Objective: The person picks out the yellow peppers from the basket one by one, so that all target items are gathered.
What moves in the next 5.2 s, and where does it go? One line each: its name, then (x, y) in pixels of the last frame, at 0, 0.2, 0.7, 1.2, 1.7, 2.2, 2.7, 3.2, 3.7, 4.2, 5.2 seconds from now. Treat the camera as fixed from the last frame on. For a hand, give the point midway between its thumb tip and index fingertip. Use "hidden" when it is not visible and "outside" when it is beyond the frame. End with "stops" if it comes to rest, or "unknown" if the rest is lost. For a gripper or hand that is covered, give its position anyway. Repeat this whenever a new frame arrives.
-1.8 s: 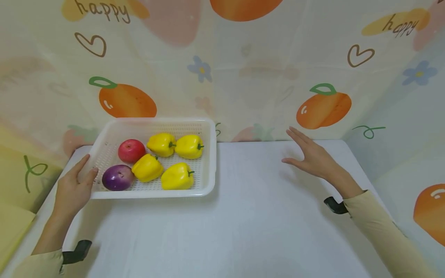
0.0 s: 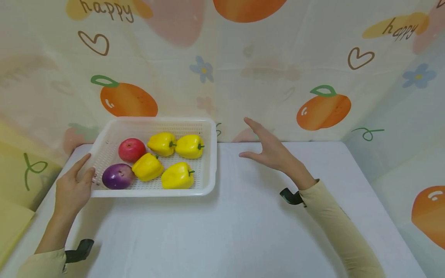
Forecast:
yellow bell pepper: (177, 177) (177, 177) (177, 177) (177, 177) (177, 177) (177, 177) (174, 177) (174, 170) (179, 164) (190, 154) (215, 138)
right hand: (239, 137) (233, 137) (216, 138) (198, 145) (183, 158) (175, 169) (179, 174) (172, 169) (174, 164) (185, 154) (210, 138)

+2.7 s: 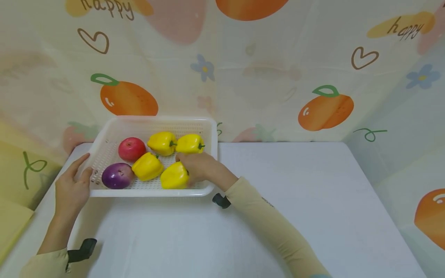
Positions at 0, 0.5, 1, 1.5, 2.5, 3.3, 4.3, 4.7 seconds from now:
yellow bell pepper: (175, 177) (175, 170) (180, 165) (191, 154) (216, 138) (241, 139) (247, 144) (246, 144)
right hand: (179, 174) (172, 169) (174, 164) (186, 154) (210, 137) (234, 138) (241, 141) (241, 142)

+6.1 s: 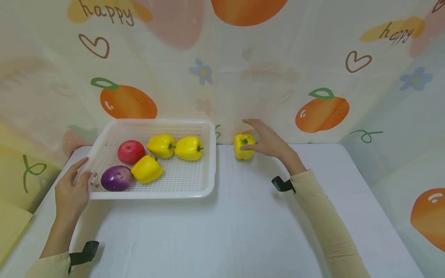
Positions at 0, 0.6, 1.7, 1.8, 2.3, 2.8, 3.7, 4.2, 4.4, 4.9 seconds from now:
right hand: (237, 135) (219, 134) (189, 142) (186, 144) (188, 147) (181, 146) (179, 145) (182, 144) (184, 144) (189, 142)

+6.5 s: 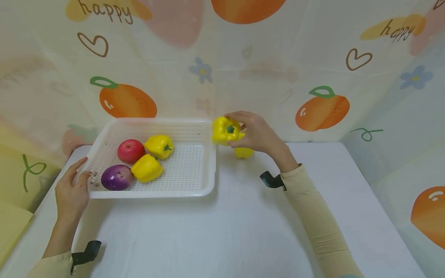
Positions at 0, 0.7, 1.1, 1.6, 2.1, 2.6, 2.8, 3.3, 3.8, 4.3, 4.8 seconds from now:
yellow bell pepper: (227, 131) (254, 122) (269, 125) (277, 138) (278, 142) stops
right hand: (222, 131) (249, 125) (265, 124) (274, 136) (274, 139) (272, 135) (270, 130) (259, 126) (236, 127) (217, 131) (200, 134)

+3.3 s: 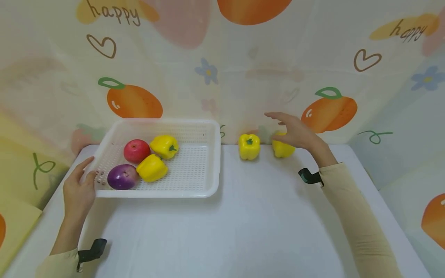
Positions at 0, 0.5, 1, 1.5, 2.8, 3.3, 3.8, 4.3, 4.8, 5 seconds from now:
right hand: (264, 127) (241, 128) (222, 132) (204, 134) (162, 136) (154, 153) (149, 160) (151, 163) (154, 166) (154, 166)

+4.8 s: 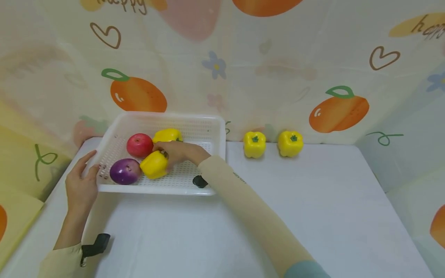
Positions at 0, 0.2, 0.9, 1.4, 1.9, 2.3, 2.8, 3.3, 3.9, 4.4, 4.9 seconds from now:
yellow bell pepper: (154, 164) (155, 165) (157, 165) (167, 165) (167, 166) (166, 161) (182, 147) (204, 138) (234, 132) (257, 129) (284, 124)
right hand: (157, 162) (157, 162) (152, 164) (159, 162) (160, 165) (159, 160) (176, 147) (197, 138) (228, 131) (252, 129) (280, 124)

